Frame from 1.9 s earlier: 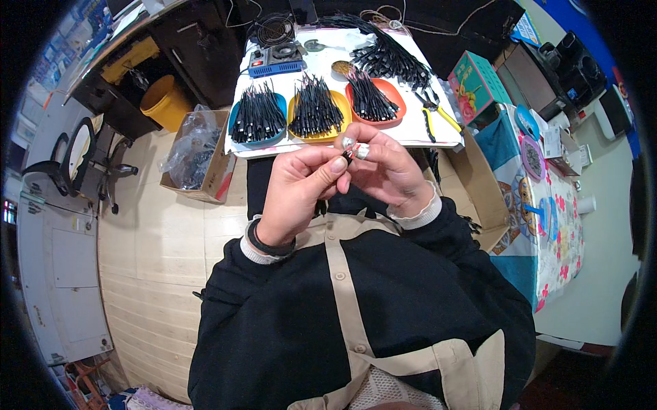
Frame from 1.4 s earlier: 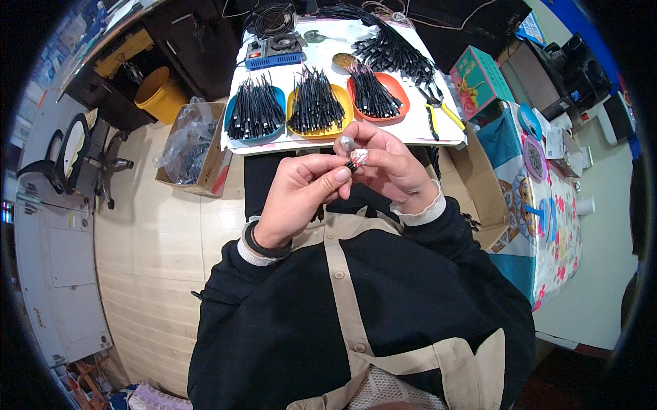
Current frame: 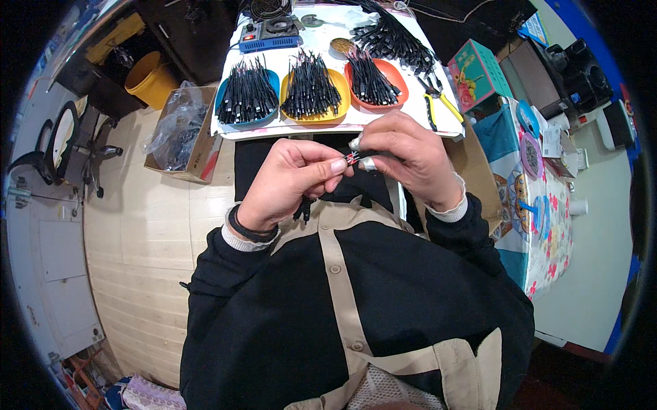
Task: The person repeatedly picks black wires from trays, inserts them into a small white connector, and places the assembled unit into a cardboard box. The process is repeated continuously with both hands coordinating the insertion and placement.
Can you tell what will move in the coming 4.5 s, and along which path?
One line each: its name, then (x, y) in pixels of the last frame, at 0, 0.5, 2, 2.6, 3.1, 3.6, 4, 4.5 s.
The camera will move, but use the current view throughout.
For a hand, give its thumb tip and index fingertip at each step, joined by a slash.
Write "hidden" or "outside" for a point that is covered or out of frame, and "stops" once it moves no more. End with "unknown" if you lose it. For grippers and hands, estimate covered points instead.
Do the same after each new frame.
black multi-head cable bundle: (349, 160) (360, 163) (349, 176) (349, 185) (354, 179) (350, 174) (351, 177) (352, 172)
left hand: (341, 161)/(350, 168) (347, 173)/(355, 159) (340, 177)/(348, 178) (339, 186)/(348, 181) (334, 179)/(347, 174) (344, 175)/(349, 171) stops
right hand: (370, 162)/(364, 142) (370, 162)/(367, 158) (364, 176)/(361, 160) (382, 177)/(372, 156) (359, 170)/(351, 173) (364, 176)/(363, 166) (368, 178)/(367, 162) (364, 174)/(362, 163)

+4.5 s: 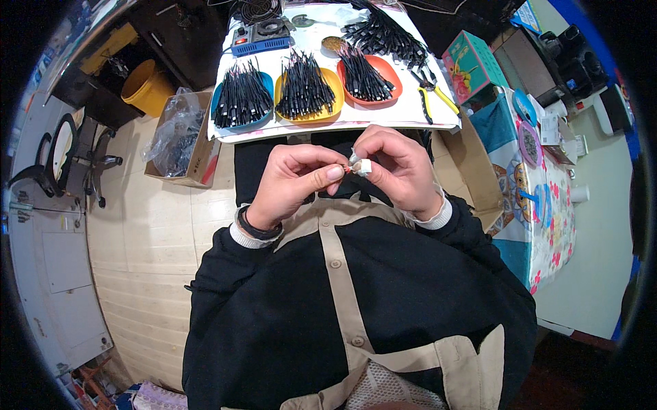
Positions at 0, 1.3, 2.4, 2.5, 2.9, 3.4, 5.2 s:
black multi-head cable bundle: (347, 168) (279, 89) (255, 94) (245, 101) (236, 116) (237, 106) (446, 186)
left hand: (338, 170)/(347, 165) (318, 47)/(319, 48) (275, 29)/(273, 27) (266, 29)/(263, 27) (260, 32)/(256, 32) (266, 25)/(265, 21) (252, 83)/(240, 87)
right hand: (359, 170)/(357, 159) (337, 166)/(331, 162) (336, 165)/(331, 162) (334, 166)/(330, 162) (333, 167)/(329, 164) (337, 165)/(333, 162) (447, 160)/(448, 167)

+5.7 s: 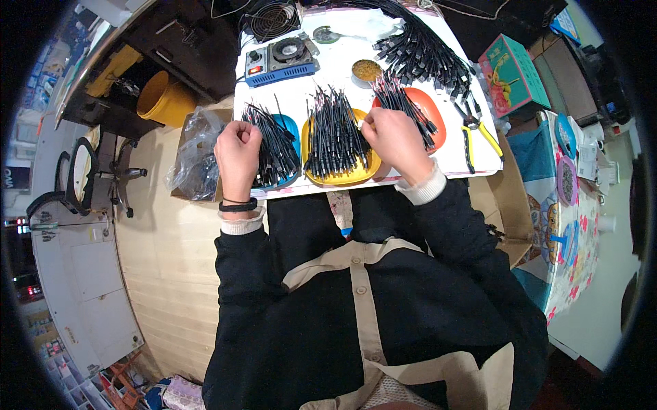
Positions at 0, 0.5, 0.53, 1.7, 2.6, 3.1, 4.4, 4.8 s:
short black cable: (249, 133) (244, 129) (245, 131) (354, 227) (371, 247) (375, 256) (360, 199) (352, 191)
short black cable: (361, 128) (361, 107) (360, 106) (388, 233) (377, 247) (379, 259) (360, 199) (352, 192)
short black cable: hidden hidden hidden hidden hidden hidden (420, 113) (412, 102)
left hand: (255, 128)/(250, 132) (253, 125)/(253, 123) (254, 126)/(255, 124) (350, 233)/(356, 223) (361, 252)/(370, 244) (363, 260)/(373, 252) (356, 202)/(363, 200) (348, 191)/(354, 188)
right hand: (366, 126)/(373, 127) (362, 119)/(368, 120) (361, 120)/(366, 121) (392, 240)/(388, 228) (395, 245)/(392, 218) (393, 263)/(385, 243) (420, 107)/(420, 103) (414, 95)/(418, 96)

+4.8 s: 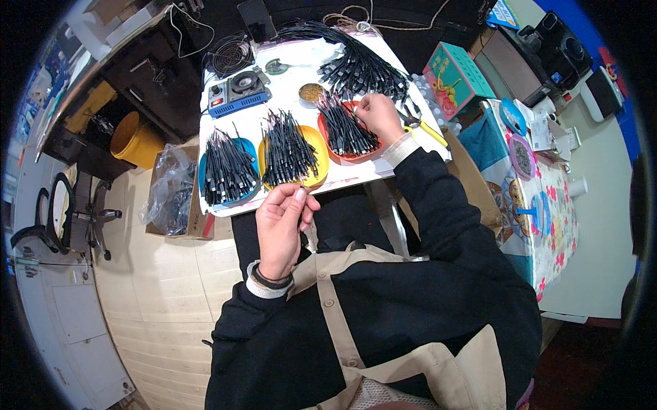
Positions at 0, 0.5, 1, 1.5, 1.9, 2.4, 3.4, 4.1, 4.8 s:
short black cable: (304, 192) (310, 195) (314, 212) (329, 202) (333, 203) (329, 187) (309, 176) (293, 205) (214, 254)
short black cable: (304, 192) (310, 195) (314, 212) (329, 202) (333, 203) (329, 187) (309, 176) (293, 205) (214, 254)
short black cable: (356, 115) (329, 187) (320, 199) (331, 203) (335, 203) (329, 187) (310, 177) (294, 205) (214, 254)
long black USB cable: hidden hidden hidden hidden hidden hidden (361, 57) (378, 32) (271, 243)
left hand: (300, 191)/(306, 188) (300, 168)/(306, 158) (309, 187)/(318, 177) (321, 202)/(330, 197) (327, 207)/(339, 206) (321, 190)/(333, 191) (305, 177)/(315, 177) (286, 174)/(300, 168) (172, 224)/(184, 216)
right hand: (357, 108)/(361, 109) (331, 166)/(333, 162) (330, 193)/(331, 183) (342, 193)/(336, 183) (344, 198)/(336, 183) (336, 178)/(331, 174) (359, 59)/(369, 57) (375, 15)/(381, 19) (319, 243)/(323, 237)

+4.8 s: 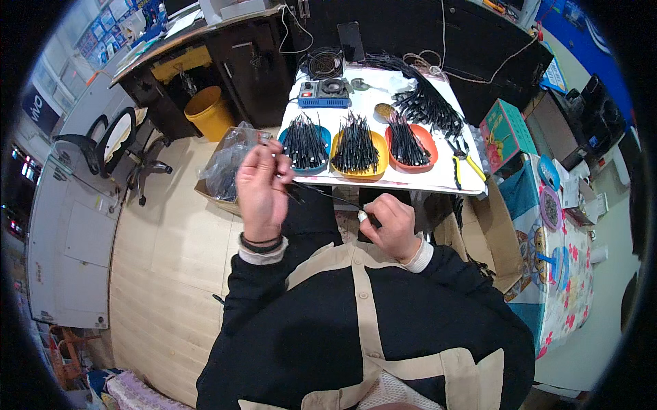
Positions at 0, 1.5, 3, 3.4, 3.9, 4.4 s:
short black cable: (282, 184) (342, 198) (371, 195) (374, 197) (375, 196) (368, 193)
short black cable: (282, 184) (342, 198) (371, 195) (374, 197) (375, 196) (368, 193)
short black cable: (282, 184) (342, 198) (371, 195) (374, 197) (375, 196) (368, 193)
long black USB cable: (331, 196) (355, 183) (371, 196) (375, 197) (376, 197) (368, 194)
left hand: (260, 148)/(273, 146) (345, 167)/(357, 170) (365, 193)/(377, 195) (367, 199)/(379, 199) (369, 199)/(380, 200) (365, 198)/(374, 197)
right hand: (365, 217)/(371, 211) (372, 154)/(370, 148) (385, 183)/(369, 171) (383, 184)/(369, 179) (380, 184)/(371, 182) (374, 177)/(369, 176)

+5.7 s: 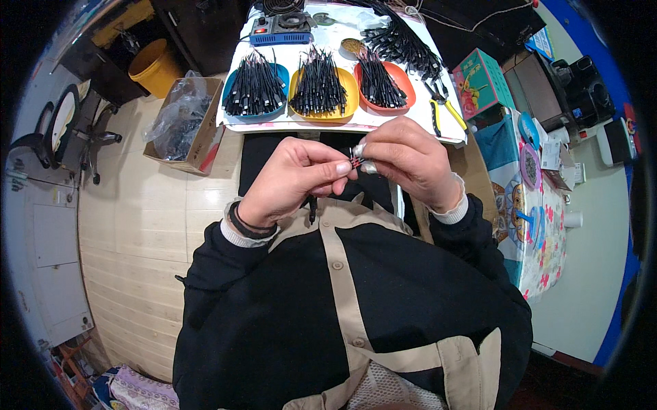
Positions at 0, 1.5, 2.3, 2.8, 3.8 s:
short black cable: (353, 164) (356, 160) (354, 177) (349, 172) (351, 167)
short black cable: (353, 164) (356, 160) (354, 177) (349, 172) (351, 167)
short black cable: (353, 164) (356, 160) (354, 177) (349, 172) (351, 167)
long black USB cable: (353, 164) (356, 160) (354, 177) (349, 172) (352, 167)
left hand: (345, 165)/(354, 172) (348, 167)/(350, 159) (346, 180)/(354, 176) (343, 173)/(351, 166) (346, 166)/(351, 163)
right hand: (373, 168)/(367, 149) (377, 167)/(374, 154) (371, 178)/(368, 165) (384, 170)/(382, 150) (370, 168)/(370, 153)

